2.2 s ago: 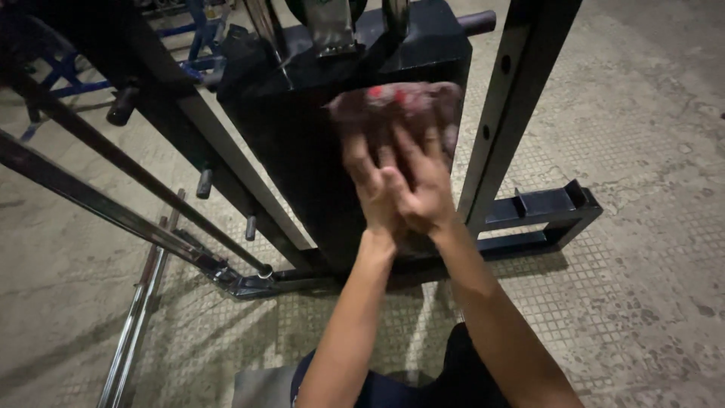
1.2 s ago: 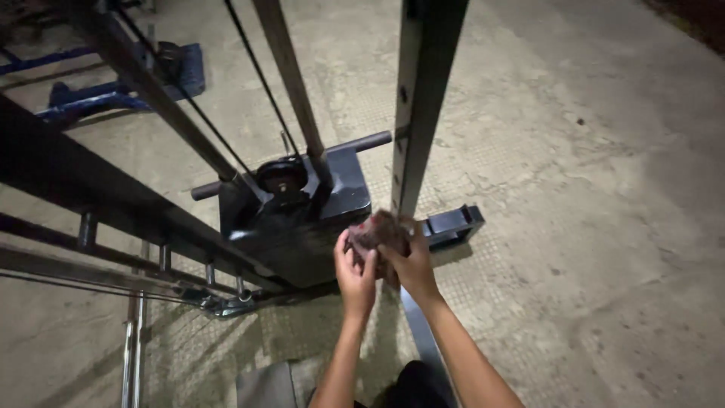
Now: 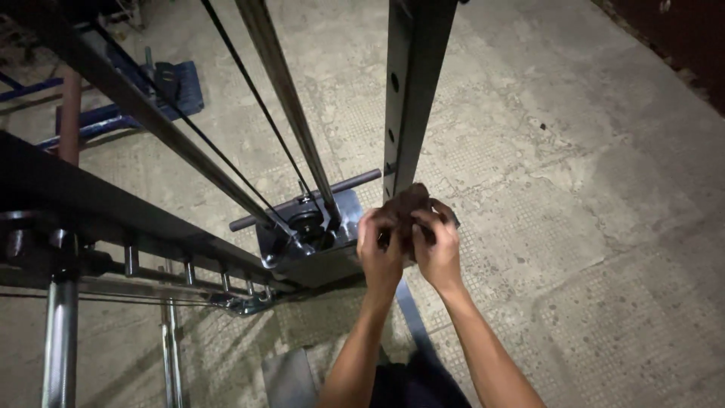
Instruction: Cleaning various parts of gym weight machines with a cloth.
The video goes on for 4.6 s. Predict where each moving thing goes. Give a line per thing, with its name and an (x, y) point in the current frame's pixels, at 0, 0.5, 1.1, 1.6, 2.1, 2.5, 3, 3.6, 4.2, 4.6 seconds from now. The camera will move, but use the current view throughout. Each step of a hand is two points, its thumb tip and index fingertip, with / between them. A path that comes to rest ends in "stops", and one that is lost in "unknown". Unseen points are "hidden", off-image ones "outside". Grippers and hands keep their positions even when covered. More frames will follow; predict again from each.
dirty pink cloth with red spots: (408, 212) (424, 127) (426, 106) (427, 152) (421, 175) (429, 155) (432, 149) (432, 155) (430, 157) (428, 172)
left hand: (396, 226)/(385, 218) (419, 152)/(409, 131) (422, 134)/(410, 119) (420, 156)/(409, 147) (421, 180)/(417, 166) (426, 160)/(416, 150) (427, 155)/(418, 149) (421, 165)/(413, 155) (424, 162)/(416, 154) (423, 172)/(416, 167)
right hand: (417, 226)/(416, 212) (430, 155)/(430, 128) (435, 128)/(438, 105) (431, 157)/(435, 140) (422, 181)/(427, 167) (427, 161)/(438, 140) (431, 153)/(448, 139) (439, 158)/(449, 144) (435, 161)/(446, 151) (429, 170)/(441, 160)

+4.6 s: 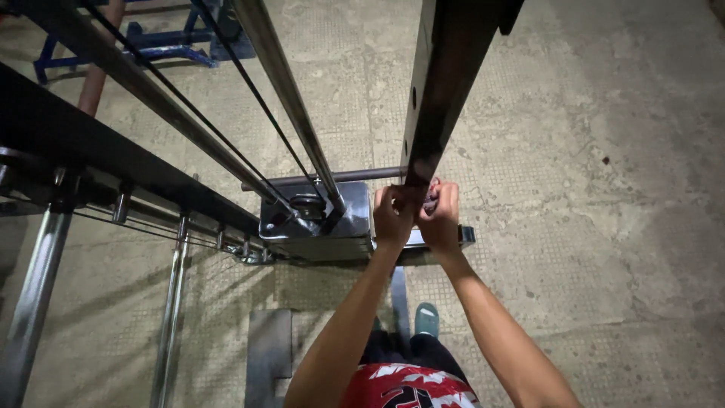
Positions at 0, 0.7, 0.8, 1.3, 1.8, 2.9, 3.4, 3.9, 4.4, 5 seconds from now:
dirty pink cloth with red spots: (417, 199) (416, 202) (420, 195) (414, 202) (411, 212) (410, 225) (412, 223) (414, 235) (413, 242) (411, 243)
left hand: (412, 197)/(406, 191) (410, 212)/(403, 196) (415, 206)/(403, 188) (413, 206)/(389, 195) (403, 218)/(384, 204) (404, 229)/(396, 225) (408, 226)/(396, 222) (410, 242)/(401, 237) (408, 246)/(400, 241) (403, 246)/(397, 242)
right hand: (418, 198)/(434, 192) (418, 209)/(425, 195) (421, 208)/(429, 191) (418, 207)/(428, 193) (414, 215)/(421, 204) (416, 234)/(423, 222) (418, 224)/(429, 220) (421, 244)/(427, 232) (420, 251)/(426, 237) (419, 252)/(423, 239)

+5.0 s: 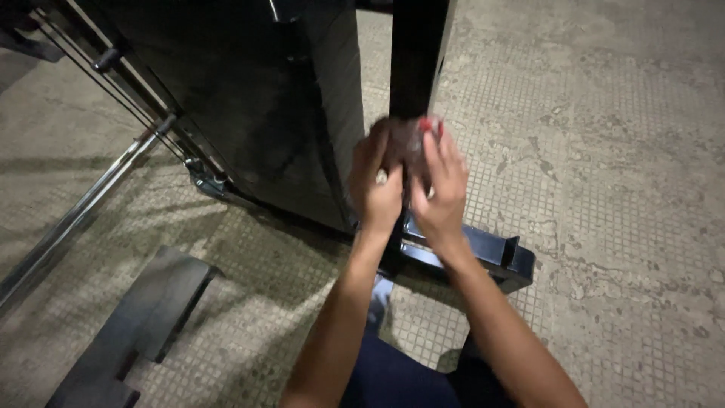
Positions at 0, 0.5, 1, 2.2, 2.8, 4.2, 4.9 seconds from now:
dirty pink cloth with red spots: (408, 145) (399, 185) (404, 203) (397, 213) (397, 221) (425, 218) (426, 215)
left hand: (394, 154)/(383, 128) (389, 190)/(383, 172) (396, 204)/(390, 188) (390, 219)/(386, 201) (390, 228)/(382, 213) (419, 260)/(420, 221) (421, 256)/(421, 214)
right hand: (416, 172)/(429, 133) (410, 209)/(417, 177) (417, 214)/(424, 187) (406, 221)/(415, 199) (406, 229)/(414, 210) (424, 242)/(429, 217) (426, 231)/(427, 209)

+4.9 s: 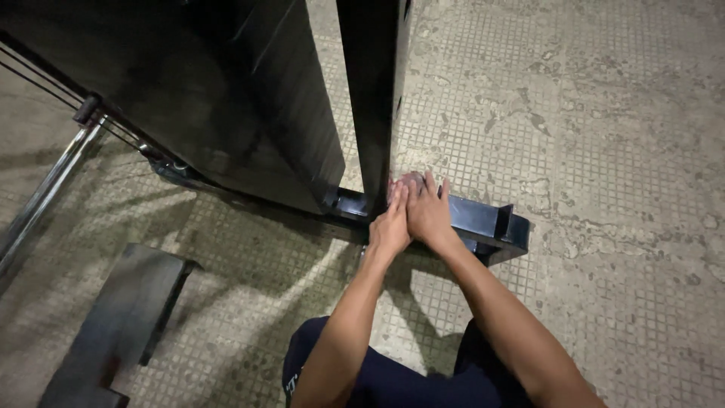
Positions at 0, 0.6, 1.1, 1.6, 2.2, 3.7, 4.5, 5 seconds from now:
dirty pink cloth with red spots: (408, 186) (406, 188) (445, 204) (449, 196) (452, 205) (478, 204) (483, 199) (494, 199)
left hand: (406, 230)/(402, 185) (398, 227)/(400, 194) (437, 232)/(440, 205) (444, 248)/(445, 205) (451, 253)/(444, 213) (458, 237)/(462, 206) (467, 250)/(469, 212) (470, 250)/(477, 211)
right hand: (409, 204)/(409, 180) (407, 214)/(410, 190) (445, 237)/(443, 206) (450, 227)/(450, 197) (454, 246)/(445, 208) (470, 229)/(474, 205) (481, 227)/(484, 207) (486, 226)/(491, 200)

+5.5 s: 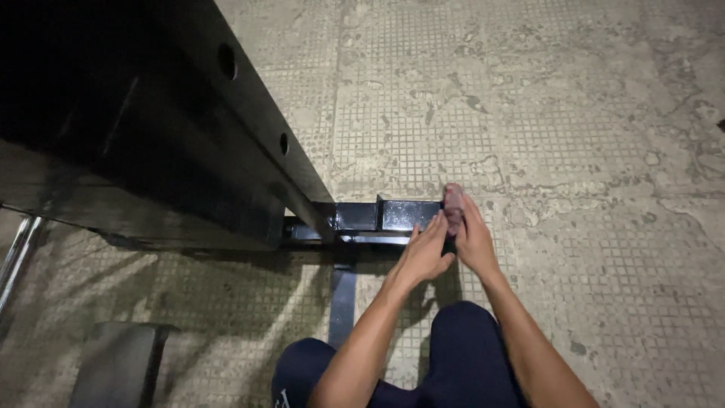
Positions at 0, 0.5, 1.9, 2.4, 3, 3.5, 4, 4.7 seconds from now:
dirty pink cloth with red spots: (453, 206) (453, 202) (447, 253) (422, 258) (422, 243) (417, 246) (420, 243) (409, 237)
left hand: (450, 257)/(445, 218) (451, 260)/(440, 212) (440, 289)/(442, 259) (416, 266)/(420, 251) (410, 287)/(407, 260) (418, 279)/(414, 249) (420, 280)/(416, 248) (408, 278)/(403, 270)
right hand: (464, 219)/(461, 192) (458, 218)/(457, 191) (455, 271)/(451, 250) (428, 269)/(429, 255) (413, 271)/(414, 249) (417, 276)/(417, 248) (417, 270)/(411, 248) (413, 268)/(405, 244)

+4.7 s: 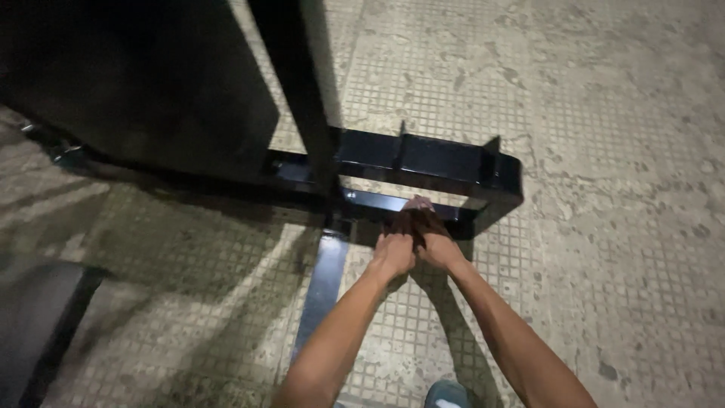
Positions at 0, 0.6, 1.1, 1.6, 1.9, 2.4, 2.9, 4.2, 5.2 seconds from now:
dirty pink cloth with red spots: (418, 209) (401, 206) (375, 203) (369, 203) (348, 213) (317, 187) (326, 202) (320, 229) (329, 262)
left hand: (410, 256)/(405, 247) (401, 249)/(393, 243) (382, 241)/(373, 231) (371, 240)/(365, 237) (351, 230)/(343, 208) (317, 205)/(303, 184) (332, 222)/(326, 198) (334, 260)/(327, 235) (330, 304)/(327, 280)
right hand: (416, 246)/(412, 216) (401, 239)/(393, 212) (375, 237)/(372, 205) (376, 228)/(371, 208) (352, 228)/(345, 208) (322, 217)/(314, 200) (333, 230)/(325, 212) (341, 253)/(330, 233) (340, 292)/(327, 269)

